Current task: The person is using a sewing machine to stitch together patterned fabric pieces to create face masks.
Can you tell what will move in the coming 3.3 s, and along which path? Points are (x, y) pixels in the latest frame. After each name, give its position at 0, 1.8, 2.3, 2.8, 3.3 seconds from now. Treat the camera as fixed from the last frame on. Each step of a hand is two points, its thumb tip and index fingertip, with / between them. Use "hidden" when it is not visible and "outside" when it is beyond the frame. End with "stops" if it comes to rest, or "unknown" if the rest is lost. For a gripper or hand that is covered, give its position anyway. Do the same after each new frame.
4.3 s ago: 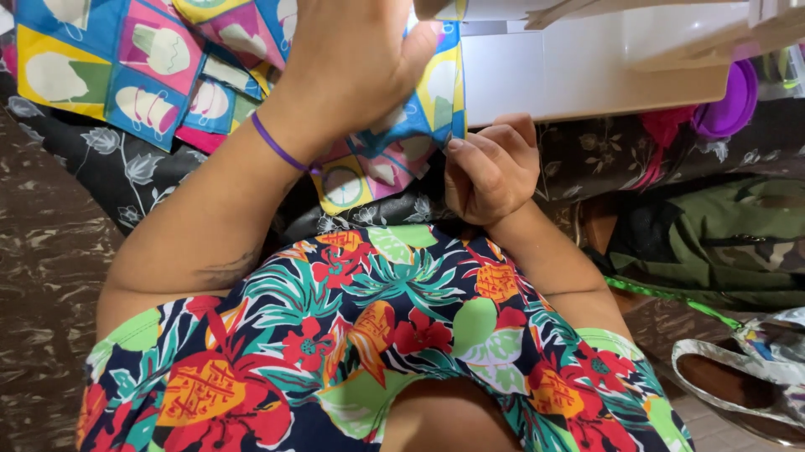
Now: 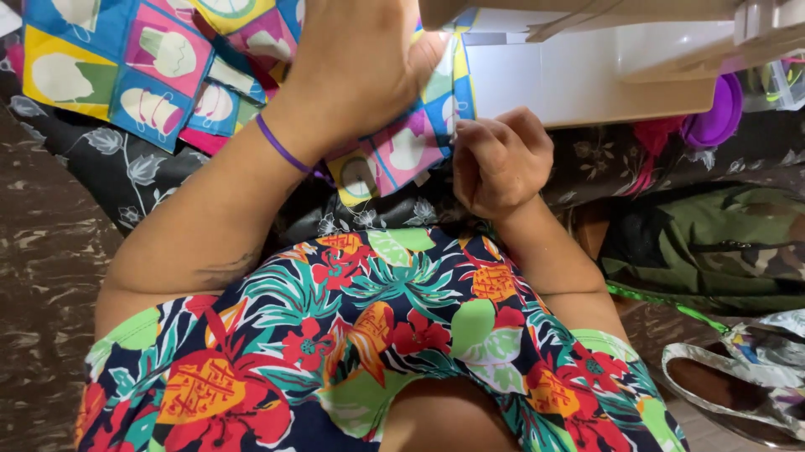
right hand: (471, 138)/(459, 128) (466, 127)/(456, 114) (468, 123)/(452, 109) (462, 127)/(452, 104) (468, 121)/(461, 110)

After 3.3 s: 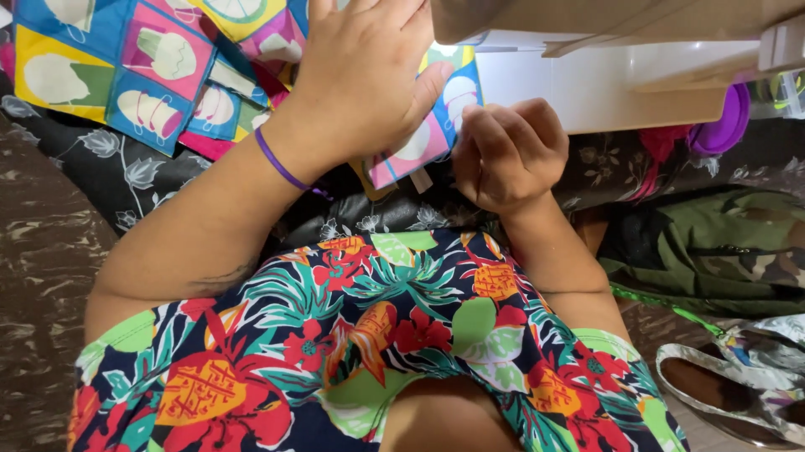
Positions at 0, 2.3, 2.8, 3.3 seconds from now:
colorful mask-print fabric piece: (396, 113) (375, 101) (374, 98) (366, 79)
right hand: (475, 124)/(468, 112) (454, 116)/(456, 94) (450, 118)/(454, 90) (446, 123)/(454, 90)

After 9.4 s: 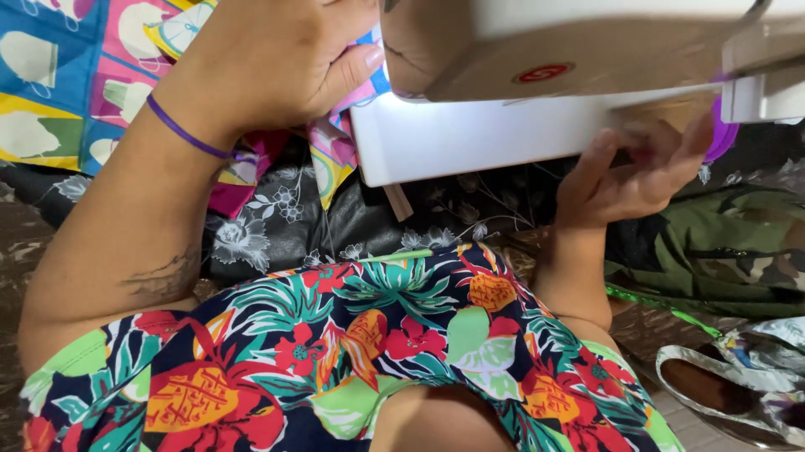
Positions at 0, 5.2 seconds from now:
colorful mask-print fabric piece: (321, 75) (312, 180)
left hand: (372, 50)/(342, 41) (247, 108)/(232, 116)
right hand: (617, 132)/(712, 117) (435, 193)/(444, 177)

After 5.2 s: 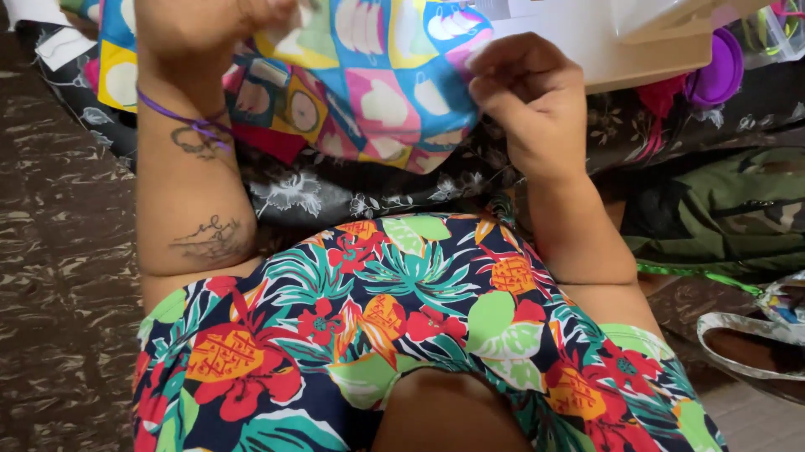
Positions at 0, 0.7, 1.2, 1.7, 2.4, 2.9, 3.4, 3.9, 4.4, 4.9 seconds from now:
colorful mask-print fabric piece: (365, 82) (360, 104) (357, 106) (371, 122) (336, 98) (332, 90) (330, 90) (331, 91) stops
left hand: (312, 15)/(298, 29) (305, 82)/(328, 51) unknown
right hand: (472, 85)/(479, 68) (451, 131)/(469, 154) (473, 155)/(464, 147) (473, 114)/(468, 143) (452, 102)/(442, 113) (453, 103)/(441, 106) (456, 99)/(443, 105) (450, 98)/(445, 96) (446, 95)/(441, 99) (464, 86)/(472, 97)

